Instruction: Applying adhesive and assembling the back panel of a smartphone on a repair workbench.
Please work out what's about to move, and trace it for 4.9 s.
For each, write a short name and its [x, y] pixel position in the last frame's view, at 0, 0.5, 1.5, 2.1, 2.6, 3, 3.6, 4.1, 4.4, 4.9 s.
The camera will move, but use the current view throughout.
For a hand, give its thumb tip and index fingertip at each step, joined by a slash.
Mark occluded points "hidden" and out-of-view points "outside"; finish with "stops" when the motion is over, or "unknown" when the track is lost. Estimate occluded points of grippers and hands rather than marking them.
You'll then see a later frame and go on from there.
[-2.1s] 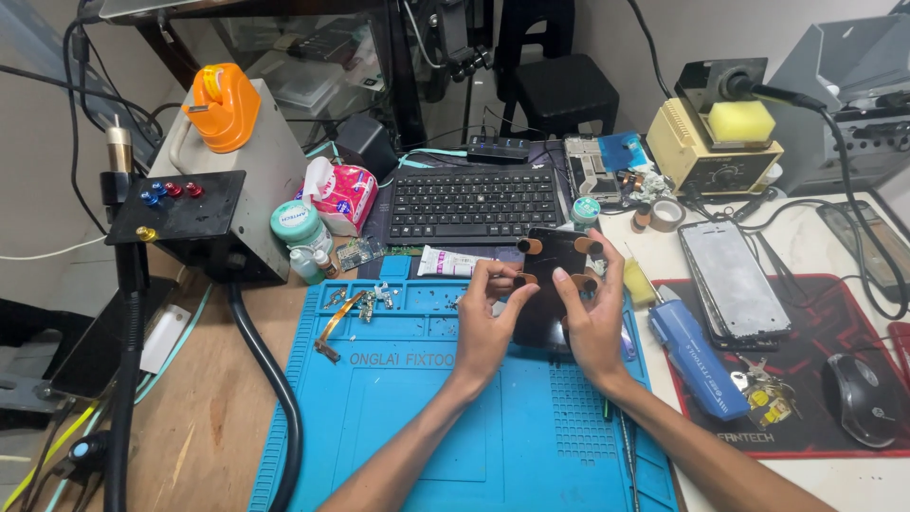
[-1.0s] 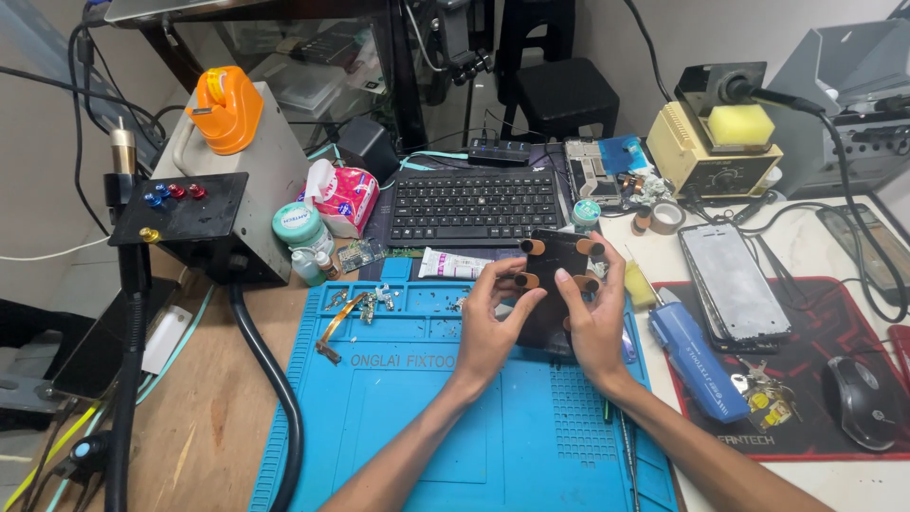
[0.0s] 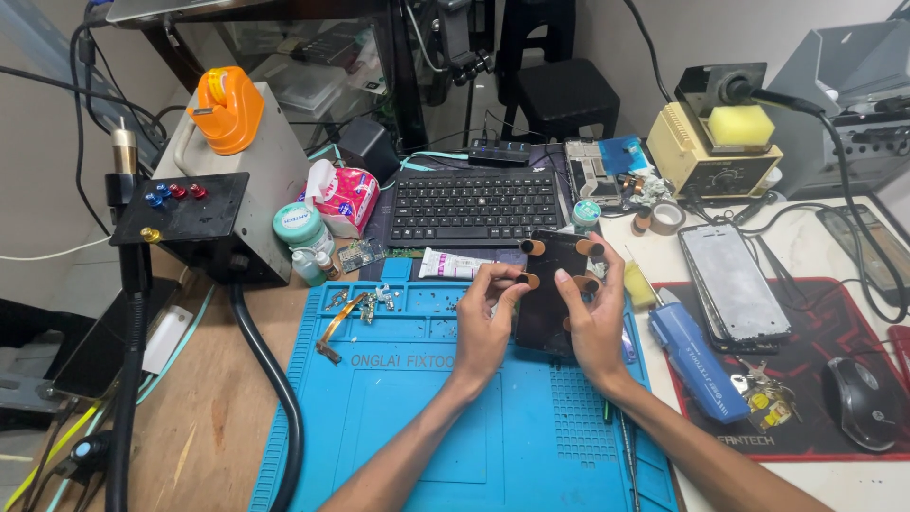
black smartphone: [550, 292] [549, 294] [615, 260] [672, 245] [665, 247] [662, 249] [606, 270] [571, 287] [567, 286] [584, 276]
small copper-colored screw clamp: [528, 280] [524, 284] [593, 242] [651, 217] [643, 221] [638, 223] [575, 254] [543, 274] [543, 273] [559, 261]
small copper-colored screw clamp: hidden hidden hidden hidden hidden [617, 185] [516, 239] [504, 273] [518, 281] [523, 287]
left hand: [524, 281]/[521, 275] [530, 284]/[523, 275] [549, 233]/[557, 229] [641, 211]/[661, 213] [697, 209]/[656, 214] [630, 200]/[628, 190] [515, 240]/[512, 232] [513, 278]/[499, 271] [524, 287]/[511, 280] [529, 291]/[519, 284]
right hand: [564, 271]/[593, 230] [565, 276]/[594, 235] [639, 254]/[696, 229] [696, 235]/[757, 225] [688, 235]/[745, 222] [680, 238]/[741, 223] [628, 257]/[676, 223] [591, 271]/[624, 232] [587, 270]/[620, 229] [604, 262]/[644, 223]

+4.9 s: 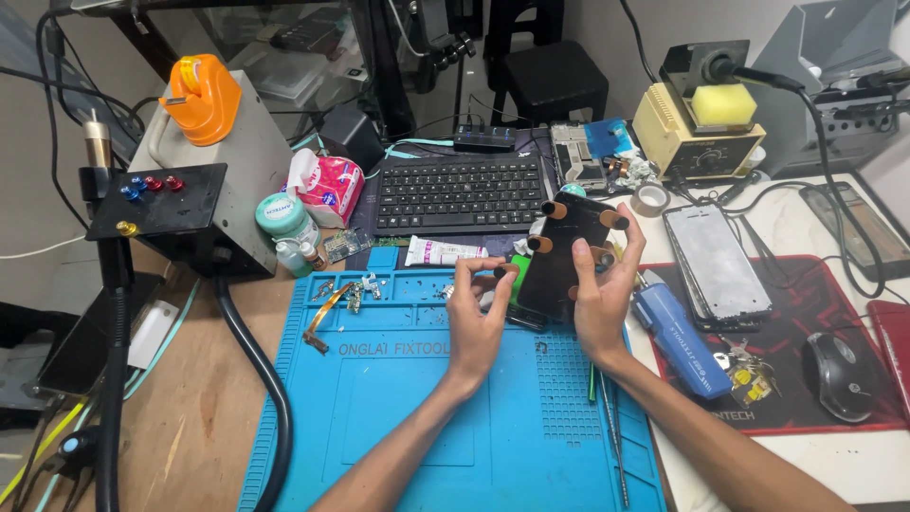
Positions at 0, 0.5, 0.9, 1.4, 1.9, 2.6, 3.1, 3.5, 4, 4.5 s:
small copper-colored screw clamp: [505, 272] [519, 279] [521, 284] [521, 286] [527, 284] [531, 282] [525, 285] stops
left hand: [511, 275]/[501, 268] [524, 283]/[516, 272] [538, 293]/[514, 282] [532, 290]/[519, 285] [536, 295]/[526, 273] [524, 287]/[537, 268] [528, 290]/[524, 277] [526, 291]/[533, 270] [527, 291]/[521, 281] [516, 286]/[532, 276]

